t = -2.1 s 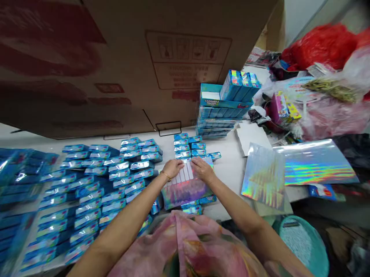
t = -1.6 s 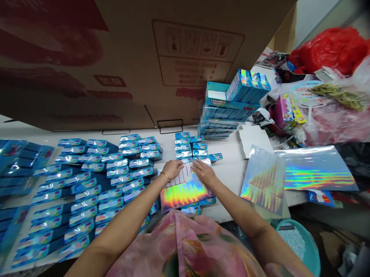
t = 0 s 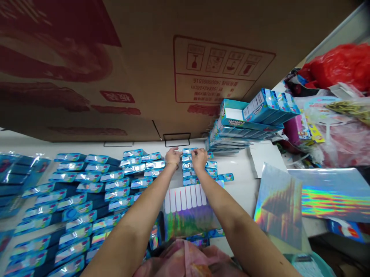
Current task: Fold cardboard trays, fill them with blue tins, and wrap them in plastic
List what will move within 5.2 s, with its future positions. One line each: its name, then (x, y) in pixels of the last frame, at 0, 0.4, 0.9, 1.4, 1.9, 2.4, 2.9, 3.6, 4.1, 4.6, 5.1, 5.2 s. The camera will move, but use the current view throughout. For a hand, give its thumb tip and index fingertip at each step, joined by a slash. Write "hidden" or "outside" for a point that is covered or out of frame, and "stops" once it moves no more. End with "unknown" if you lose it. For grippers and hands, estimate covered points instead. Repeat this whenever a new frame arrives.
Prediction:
holographic sticker sheet: (191, 210) (191, 210) (191, 210) (191, 210) (199, 221) (257, 203) (251, 206) (251, 206) (251, 206) (251, 206) (258, 208) (265, 225)
row of small blue boxes: (212, 272) (212, 272) (212, 272) (212, 272) (212, 272) (212, 272) (216, 258) (180, 241) (172, 222) (188, 228) (207, 271) (207, 271)
short row of small blue boxes: (188, 162) (188, 162) (188, 162) (188, 162) (188, 162) (188, 162) (188, 162) (188, 162) (183, 156) (174, 161) stops
holographic sticker strip: (186, 154) (188, 151) (188, 151) (192, 149) (192, 149) (192, 149) (192, 149) (192, 149) hidden hidden hidden hidden
left hand: (182, 151)/(179, 148) (181, 153)/(182, 148) (181, 156)/(185, 150) (185, 161)/(184, 160) (190, 207)/(190, 208) (220, 261)/(214, 224) (218, 255)/(210, 221) (186, 247)/(181, 221) (189, 246)/(181, 218) (194, 248)/(184, 219) (255, 273)/(257, 252) outside/(301, 270)
right hand: (194, 151)/(192, 152) (198, 153)/(193, 148) (190, 158)/(187, 149) (198, 155)/(194, 150) (224, 211)/(220, 204) (290, 227)/(285, 225) (191, 208)/(193, 189) (165, 196)/(168, 177) (168, 166)/(177, 153) (236, 181)/(239, 174) (294, 235)/(290, 235) (312, 252)/(306, 249)

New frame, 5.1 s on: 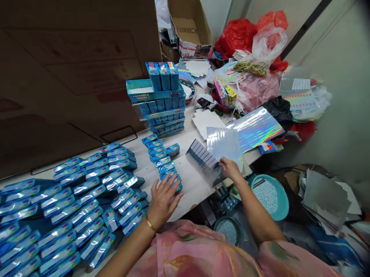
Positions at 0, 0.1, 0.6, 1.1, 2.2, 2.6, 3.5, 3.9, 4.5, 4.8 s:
holographic sticker sheet: (206, 161) (207, 169) (168, 202) (134, 216) (105, 220) (105, 220) (109, 221) (98, 224) (95, 226) (95, 226)
holographic sticker strip: hidden hidden hidden (145, 196) (166, 194) (168, 191) stops
holographic sticker strip: hidden hidden hidden hidden hidden hidden hidden (112, 195) (162, 188) (167, 183)
left hand: (179, 194)/(182, 182) (198, 189)/(199, 173) (173, 170)/(173, 173) (123, 187)/(125, 191) (160, 195)/(162, 195) (164, 192)/(165, 191) (109, 191)/(109, 191) (103, 193)/(106, 194) (156, 189)/(154, 185) (161, 185)/(158, 181)
right hand: (220, 163)/(219, 165) (222, 165)/(220, 165) (186, 172)/(178, 168) (155, 189)/(154, 191) (174, 190)/(174, 191) (175, 187)/(174, 189) (113, 188)/(107, 186) (116, 197)/(115, 199) (167, 184)/(167, 185) (172, 179)/(172, 180)

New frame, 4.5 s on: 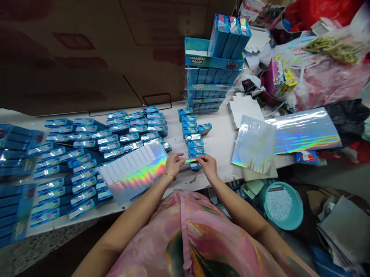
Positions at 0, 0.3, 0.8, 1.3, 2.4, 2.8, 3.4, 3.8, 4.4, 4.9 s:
left hand: (186, 159)/(184, 155) (189, 158)/(186, 153) (181, 155)/(183, 149) (146, 146)/(147, 147) (187, 151)/(185, 146) (189, 152)/(186, 146) (145, 150)/(142, 148) (144, 148)/(143, 150) (184, 147)/(182, 142) (188, 143)/(185, 140)
right hand: (197, 158)/(197, 159) (201, 155)/(200, 156) (203, 162)/(198, 157) (149, 147)/(145, 144) (198, 149)/(198, 150) (201, 149)/(199, 146) (157, 147)/(152, 143) (159, 153)/(156, 153) (192, 146)/(192, 148) (197, 141)/(197, 143)

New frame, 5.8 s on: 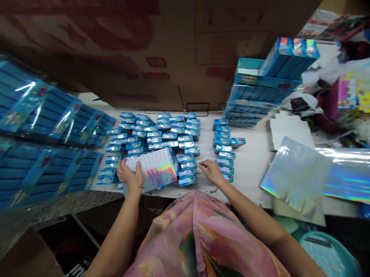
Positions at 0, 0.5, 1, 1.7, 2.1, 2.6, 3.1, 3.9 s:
holographic sticker sheet: (151, 170) (146, 179) (158, 175) (180, 171) (191, 170) (185, 184) (188, 188) (156, 171)
right hand: (200, 166)/(198, 164) (174, 167)/(172, 168) (177, 173)/(177, 164) (206, 164)/(208, 149) (226, 164)/(224, 154) (187, 182)/(180, 173) (209, 175)/(207, 178) (189, 154)/(189, 156)

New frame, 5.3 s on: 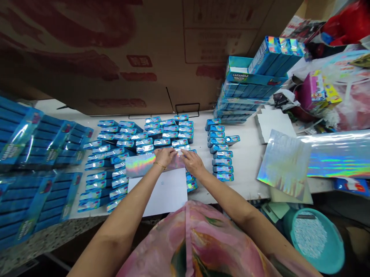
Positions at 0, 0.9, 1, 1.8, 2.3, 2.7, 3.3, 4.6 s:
holographic sticker sheet: (159, 182) (151, 178) (151, 178) (151, 178) (151, 178) (158, 183) (153, 184) (149, 180)
left hand: (177, 152)/(176, 155) (217, 153)/(213, 149) (217, 152)/(214, 148) (213, 145)/(210, 143) (214, 147)/(212, 143) (171, 151)/(167, 144) (166, 155)/(166, 152) (184, 149)/(185, 147)
right hand: (183, 160)/(179, 158) (230, 152)/(227, 154) (231, 151)/(228, 153) (226, 145)/(224, 147) (226, 149)/(223, 145) (197, 144)/(193, 141) (174, 157)/(172, 155) (201, 152)/(201, 153)

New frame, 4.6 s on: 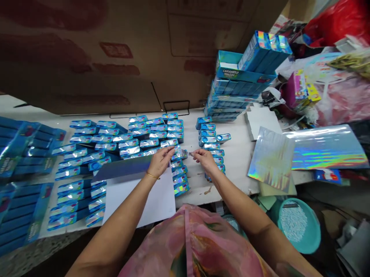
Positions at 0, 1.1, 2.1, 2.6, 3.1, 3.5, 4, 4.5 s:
holographic sticker strip: (183, 153) (206, 139) (208, 139) (208, 139) (208, 139) (208, 139) hidden hidden
holographic sticker strip: hidden hidden hidden hidden (163, 160) (192, 146) (205, 132) (204, 131)
left hand: (173, 151)/(175, 148) (201, 137)/(198, 134) (143, 161)/(139, 157) (141, 160)/(139, 160) (144, 158)/(144, 153) (190, 147)/(186, 142) (201, 132)/(198, 128) (201, 131)/(199, 128)
right hand: (192, 153)/(192, 155) (212, 137)/(212, 139) (153, 158)/(152, 156) (156, 160)/(152, 157) (165, 158)/(163, 160) (200, 144)/(199, 144) (213, 131)/(211, 132) (212, 131)/(211, 132)

